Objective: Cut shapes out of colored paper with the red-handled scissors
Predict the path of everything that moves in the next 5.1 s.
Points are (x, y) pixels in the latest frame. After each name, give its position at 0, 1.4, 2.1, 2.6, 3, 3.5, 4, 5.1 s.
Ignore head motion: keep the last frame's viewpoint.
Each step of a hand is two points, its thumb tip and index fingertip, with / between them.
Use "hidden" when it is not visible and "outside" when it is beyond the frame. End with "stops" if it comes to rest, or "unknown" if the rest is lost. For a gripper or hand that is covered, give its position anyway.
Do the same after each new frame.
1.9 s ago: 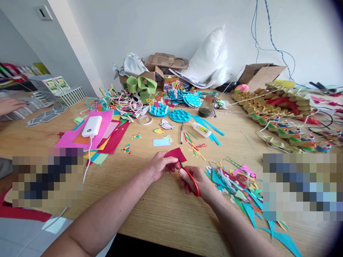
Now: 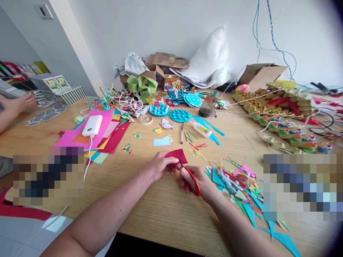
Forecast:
right hand: (178, 169)/(182, 181) (178, 169)/(182, 180) (177, 171)/(183, 181) (184, 163)/(183, 178) (184, 165)/(182, 180) (183, 165)/(183, 180) (183, 165)/(182, 180) (180, 170)/(182, 183)

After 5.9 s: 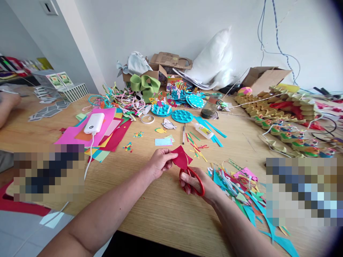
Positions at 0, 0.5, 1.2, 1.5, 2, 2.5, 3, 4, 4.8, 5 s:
small dark red paper piece: (181, 158) (180, 159) (181, 160) (182, 162) (183, 163) stops
right hand: (179, 174)/(183, 184) (177, 176)/(183, 184) (177, 178)/(183, 183) stops

